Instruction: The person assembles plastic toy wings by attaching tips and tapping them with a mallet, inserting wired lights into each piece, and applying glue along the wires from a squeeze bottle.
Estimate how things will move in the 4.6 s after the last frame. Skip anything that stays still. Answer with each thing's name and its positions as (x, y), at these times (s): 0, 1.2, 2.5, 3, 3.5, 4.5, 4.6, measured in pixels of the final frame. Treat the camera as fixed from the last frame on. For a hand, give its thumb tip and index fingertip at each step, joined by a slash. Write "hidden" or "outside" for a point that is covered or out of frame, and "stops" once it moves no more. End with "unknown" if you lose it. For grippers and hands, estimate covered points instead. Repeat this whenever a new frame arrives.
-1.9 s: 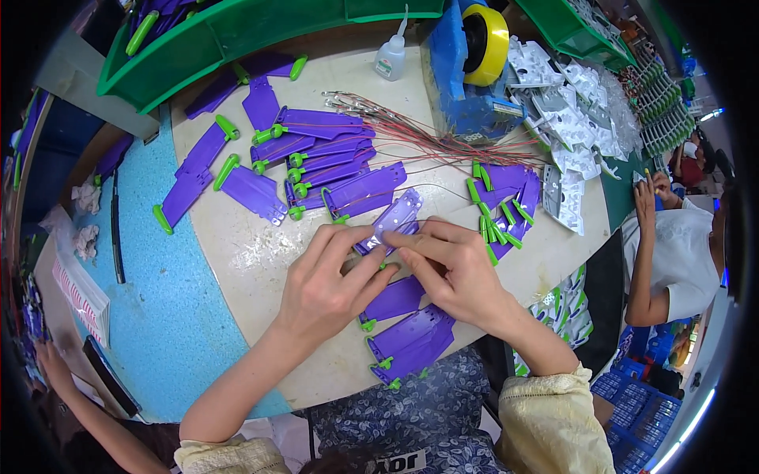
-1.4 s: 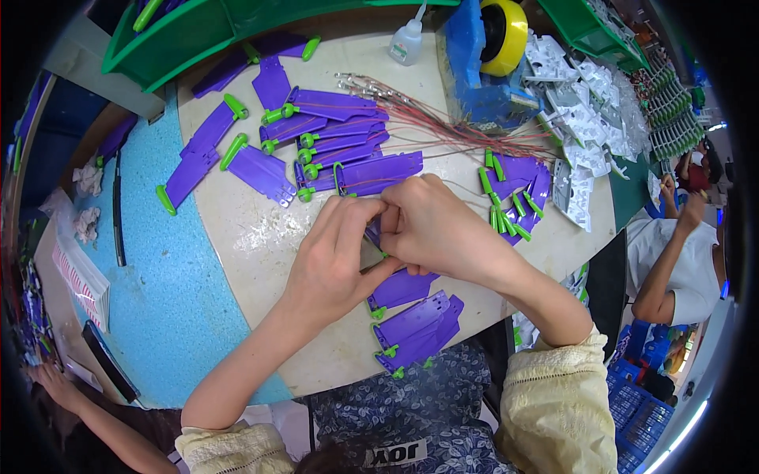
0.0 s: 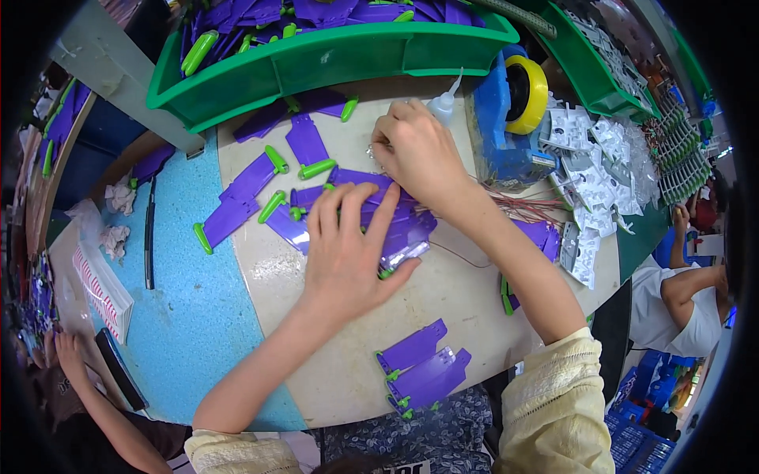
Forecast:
purple wing with green tip: (401, 252) (412, 289) (418, 270) (418, 270) (396, 288) (403, 245) (403, 245)
purple wing with green tip: (413, 347) (413, 347) (413, 347) (413, 347) (413, 347) (402, 297) (409, 295)
left hand: (405, 261)/(393, 189) (404, 314)/(404, 271) (406, 316)/(386, 303) (410, 315)/(413, 285) (407, 315)/(404, 261) (403, 315)/(399, 261) (402, 319)/(399, 264)
right hand: (381, 141)/(384, 131) (419, 309)/(408, 301) (522, 178)/(527, 196) (425, 301)/(413, 285) (411, 299)/(417, 301) (409, 298)/(411, 292) (414, 317)/(412, 310)

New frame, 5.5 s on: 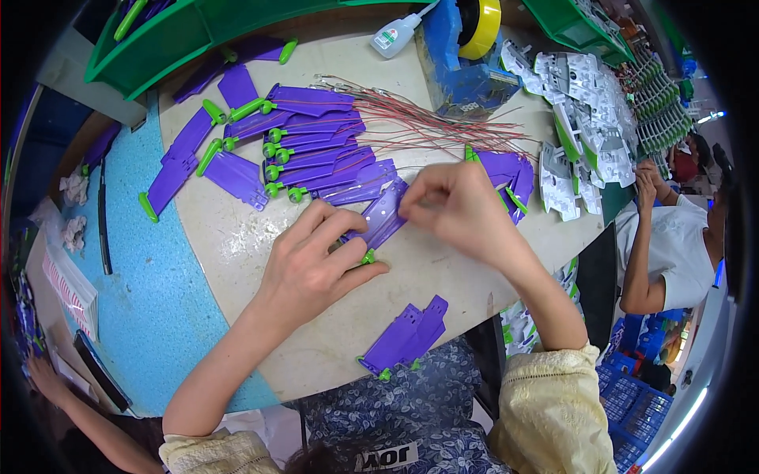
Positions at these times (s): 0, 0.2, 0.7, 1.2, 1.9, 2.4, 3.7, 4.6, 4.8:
purple wing with green tip: (382, 217) (387, 210) (384, 218) (384, 218) (358, 240) (361, 198) stops
purple wing with green tip: (393, 338) (393, 338) (393, 338) (393, 338) (393, 338) (399, 337) (378, 227) (379, 227) (388, 226)
left hand: (375, 270)/(347, 260) (379, 267)/(363, 249) (373, 263)/(382, 208) (379, 264)/(381, 186) (375, 264)/(356, 195) (397, 372)/(393, 342) (374, 276)/(357, 260) (373, 271)/(377, 204) (380, 272)/(382, 196)
right hand: (407, 218)/(409, 214) (410, 199)/(411, 195) (493, 96)/(500, 118) (392, 260)/(373, 246) (385, 236)/(388, 243) (346, 69)/(346, 64) (394, 224)/(405, 227) (465, 186)/(466, 199) (400, 262)/(378, 249)

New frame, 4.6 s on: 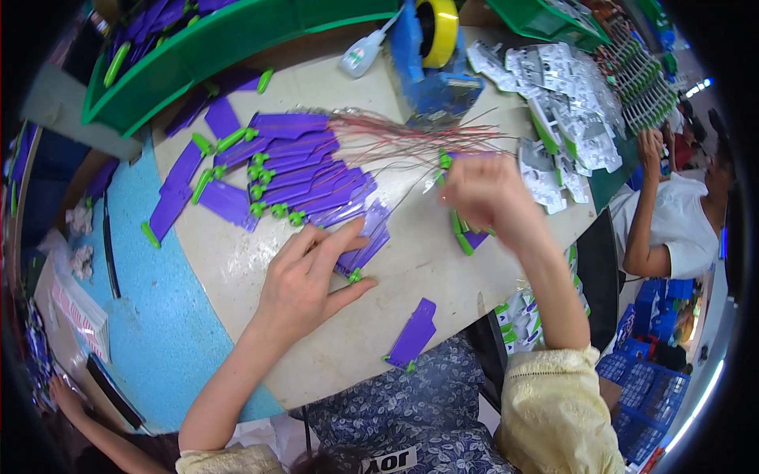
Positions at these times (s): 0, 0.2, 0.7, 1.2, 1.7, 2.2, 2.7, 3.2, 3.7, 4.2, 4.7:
purple wing with green tip: (364, 238) (371, 236) (365, 233) (341, 257) (341, 219) stops
purple wing with green tip: (413, 334) (413, 334) (413, 334) (413, 334) (397, 301) (364, 272) (364, 266) (364, 266) (359, 269) (382, 250) (377, 247)
left hand: (365, 280)/(360, 217) (371, 280)/(364, 209) (363, 276)/(368, 236) (371, 284)/(341, 219) (389, 326)/(395, 299) (362, 292)/(344, 236) (369, 288)/(352, 246) (373, 291)/(359, 249) (371, 290)/(355, 252) (373, 300)/(357, 284) (368, 301)/(358, 279)
right hand: (443, 192)/(446, 204) (385, 270)/(366, 259) (429, 202)/(431, 172) (362, 262)/(362, 261) (379, 102)/(378, 92) (372, 277)/(373, 271) (374, 279)/(371, 271) (381, 288)/(366, 279) (376, 283)/(366, 276) (400, 234)/(404, 222) (469, 108)/(478, 126)

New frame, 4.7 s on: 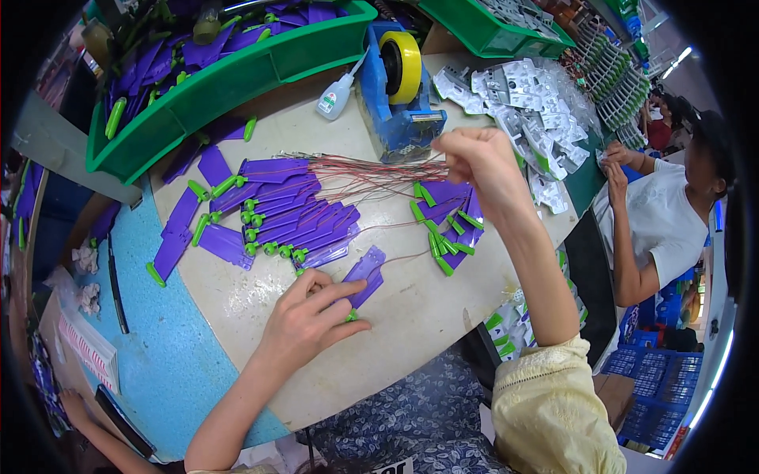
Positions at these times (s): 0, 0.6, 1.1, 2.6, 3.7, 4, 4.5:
left hand: (360, 327)/(347, 307) (362, 325)/(359, 283) (360, 332)/(359, 290) (362, 324)/(359, 284) (366, 324)/(357, 261) (367, 324)/(353, 283) (362, 316)/(366, 272)
right hand: (433, 140)/(443, 155) (420, 66)/(405, 51) (405, 79)/(404, 57) (436, 110)/(426, 117) (392, 302)/(398, 284) (386, 306)/(392, 291) (380, 263)/(388, 254)

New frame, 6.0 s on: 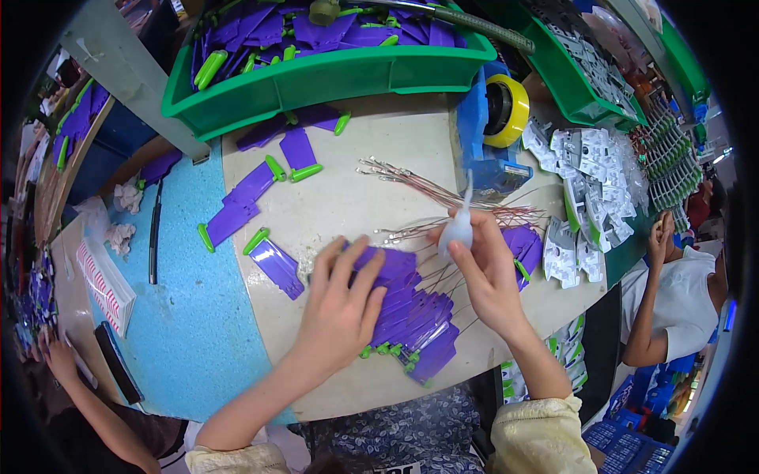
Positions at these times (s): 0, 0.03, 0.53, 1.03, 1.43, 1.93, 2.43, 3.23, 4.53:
white glue squeeze bottle: (457, 233) (454, 230) (466, 254) (457, 242) (462, 245) (481, 262) (457, 277) (451, 299) (441, 300)
stack of wired purple wings: (409, 315) (418, 341) stops
wired purple wing with green tip: (387, 263) (397, 271) (366, 232) (360, 231) (360, 230) (368, 205) stops
wired purple wing with green tip: hidden hidden (354, 281) (354, 281) (354, 281) (347, 275) (363, 264) (332, 222) (332, 222)
wired purple wing with green tip: hidden hidden (391, 302) (391, 302) (391, 302) (391, 302) (391, 302) (369, 280) (348, 237)
left hand: (381, 295)/(382, 260) (381, 296)/(389, 265) (347, 259)/(348, 225) (348, 262)/(338, 218) (348, 262)/(338, 219) (349, 316)/(340, 289) (354, 289)/(350, 246) (345, 304)/(340, 283) (354, 319)/(347, 307)
right hand: (451, 237)/(450, 206) (449, 237)/(449, 209) (451, 258)/(452, 255) (444, 243)/(448, 243) (446, 247)/(454, 243) (486, 253)/(480, 262) (439, 282)/(447, 274) (436, 303)/(446, 294) (427, 303)/(438, 294)

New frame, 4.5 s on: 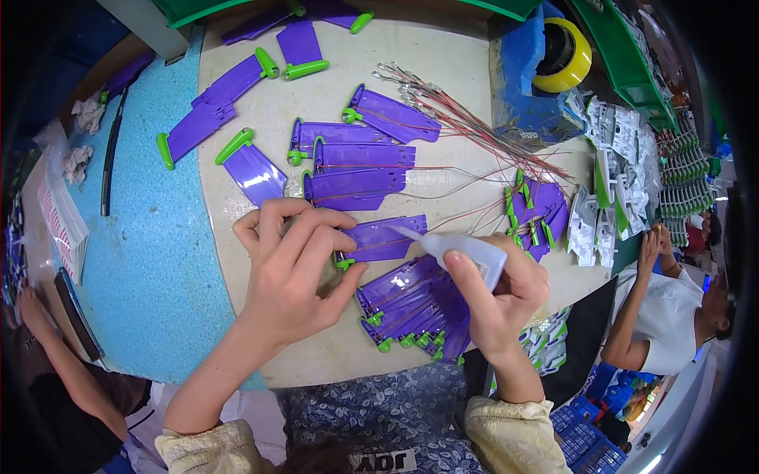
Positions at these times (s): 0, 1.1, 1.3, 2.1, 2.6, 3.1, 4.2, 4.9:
white glue squeeze bottle: (467, 256) (470, 292) (516, 289) (474, 113) (466, 54) (466, 54) (465, 57) (490, 264)
wired purple wing with green tip: (383, 238) (359, 179) stops
wired purple wing with green tip: (397, 282) (379, 248) (375, 213) stops
wired purple wing with green tip: hidden (389, 293) (393, 288) (365, 285) (365, 285) (365, 285) (388, 237) (386, 230)
crumpled white tissue: (77, 164) (77, 164) (77, 164) (77, 164) (89, 151) (416, 286) (134, 158) (134, 158)
left hand: (348, 264)/(343, 249) (346, 273)/(344, 255) (375, 341)/(369, 314) (233, 222)/(211, 197) (90, 164)/(72, 150) (340, 310)/(338, 277) (366, 268)/(370, 255) (360, 256)/(357, 234)
right hand: (448, 257)/(461, 248) (455, 292)/(468, 279) (506, 284)/(500, 283) (468, 125)/(478, 79) (484, 117)/(548, 64) (423, 295)/(423, 266) (451, 60)/(491, 42) (472, 263)/(479, 258)

